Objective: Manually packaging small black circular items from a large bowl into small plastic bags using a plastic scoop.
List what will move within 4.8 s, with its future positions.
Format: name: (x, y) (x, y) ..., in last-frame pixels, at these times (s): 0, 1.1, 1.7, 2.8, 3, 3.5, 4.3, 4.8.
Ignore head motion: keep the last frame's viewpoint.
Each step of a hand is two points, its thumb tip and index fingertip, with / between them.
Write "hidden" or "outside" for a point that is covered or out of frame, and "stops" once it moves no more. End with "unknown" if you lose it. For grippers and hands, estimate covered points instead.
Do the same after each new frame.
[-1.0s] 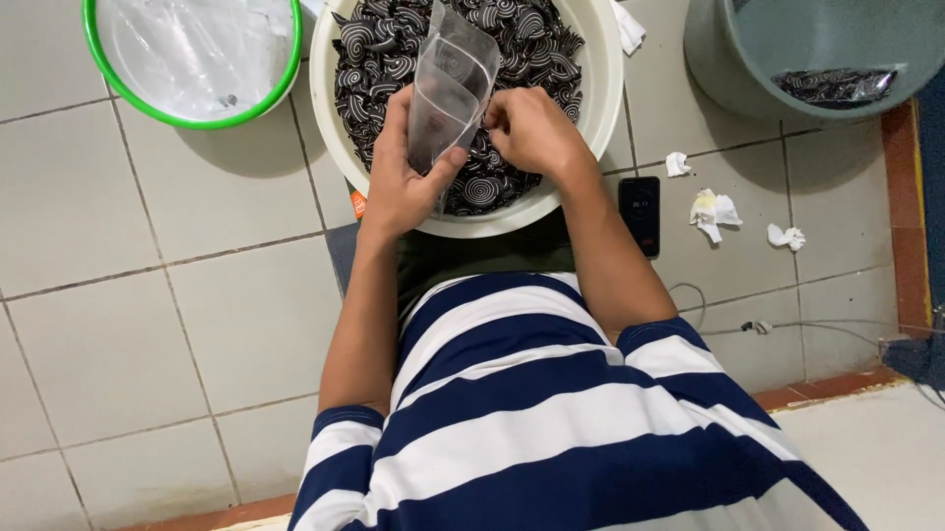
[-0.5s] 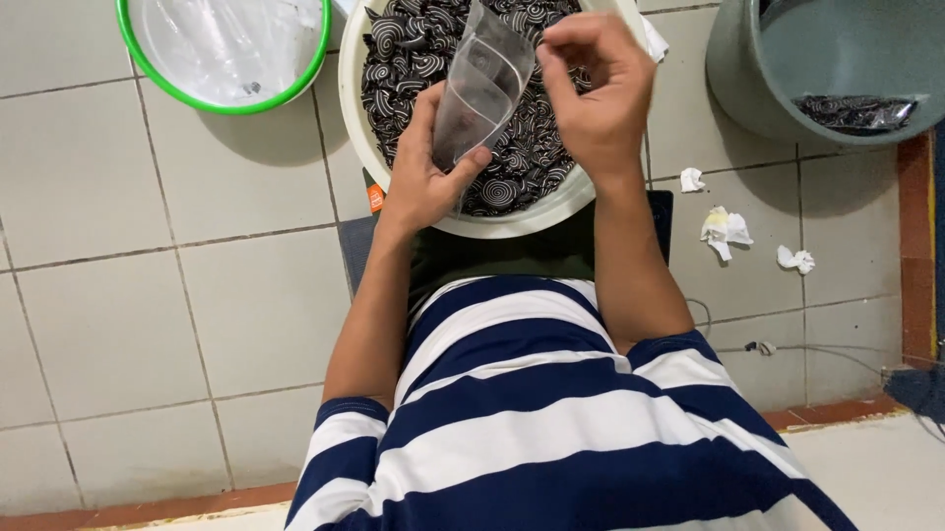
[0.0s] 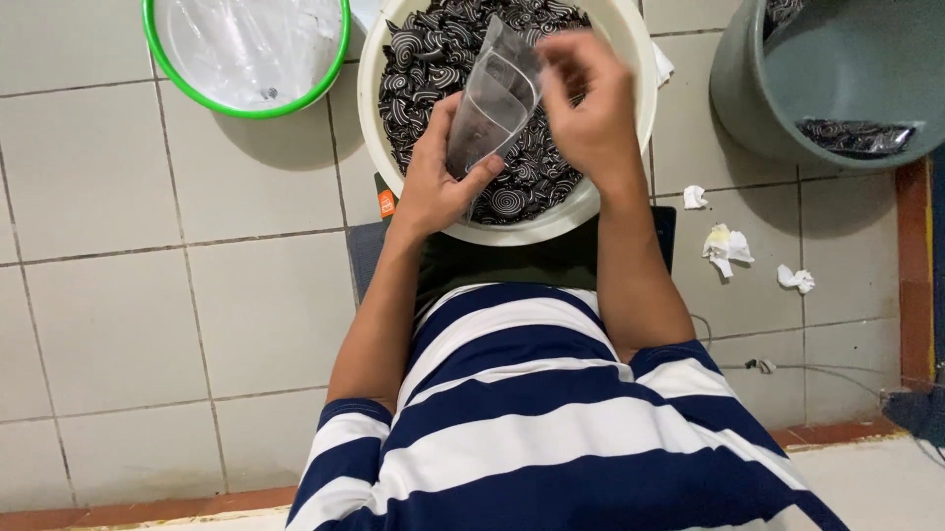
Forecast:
clear plastic zip bag: (495, 100) (492, 105) (498, 107) (499, 119) (502, 111) (504, 114) stops
left hand: (499, 165)/(478, 98) (501, 165)/(479, 105) (507, 174)/(480, 111) (500, 185)/(463, 88) (510, 179)/(468, 95) (502, 185)/(469, 108) stops
right hand: (544, 74)/(534, 51) (520, 161)/(517, 157) (578, 73)/(575, 61) (518, 158)/(512, 140) (517, 162)/(520, 121) (568, 78)/(564, 67) (536, 156)/(536, 139) (544, 122)/(536, 102)

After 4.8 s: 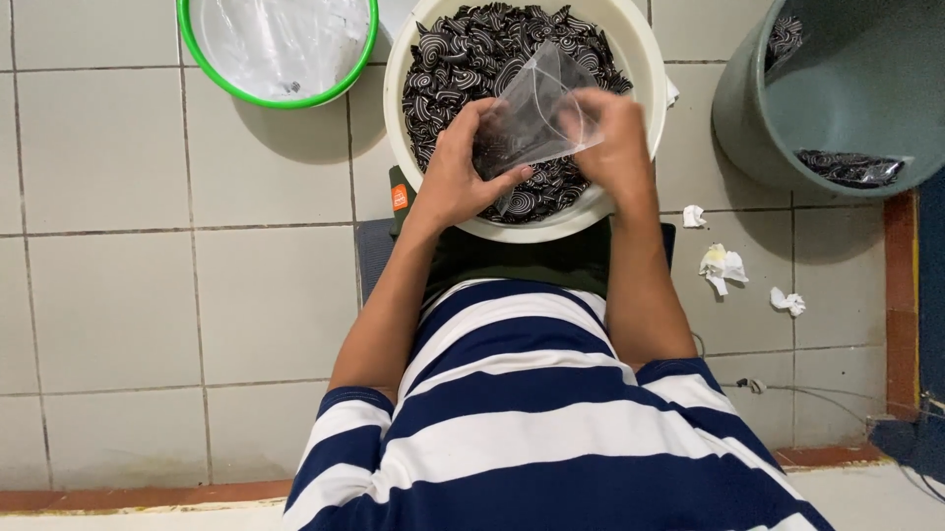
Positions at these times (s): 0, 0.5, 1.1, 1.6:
clear plastic zip bag: (537, 111) (541, 113) (508, 96) (509, 92)
left hand: (526, 175)/(503, 104) (528, 176)/(505, 105) (523, 170)/(473, 119) (517, 169)/(486, 108)
right hand: (567, 122)/(560, 102) (625, 78)/(617, 56) (512, 176)/(515, 168) (533, 139)/(520, 134)

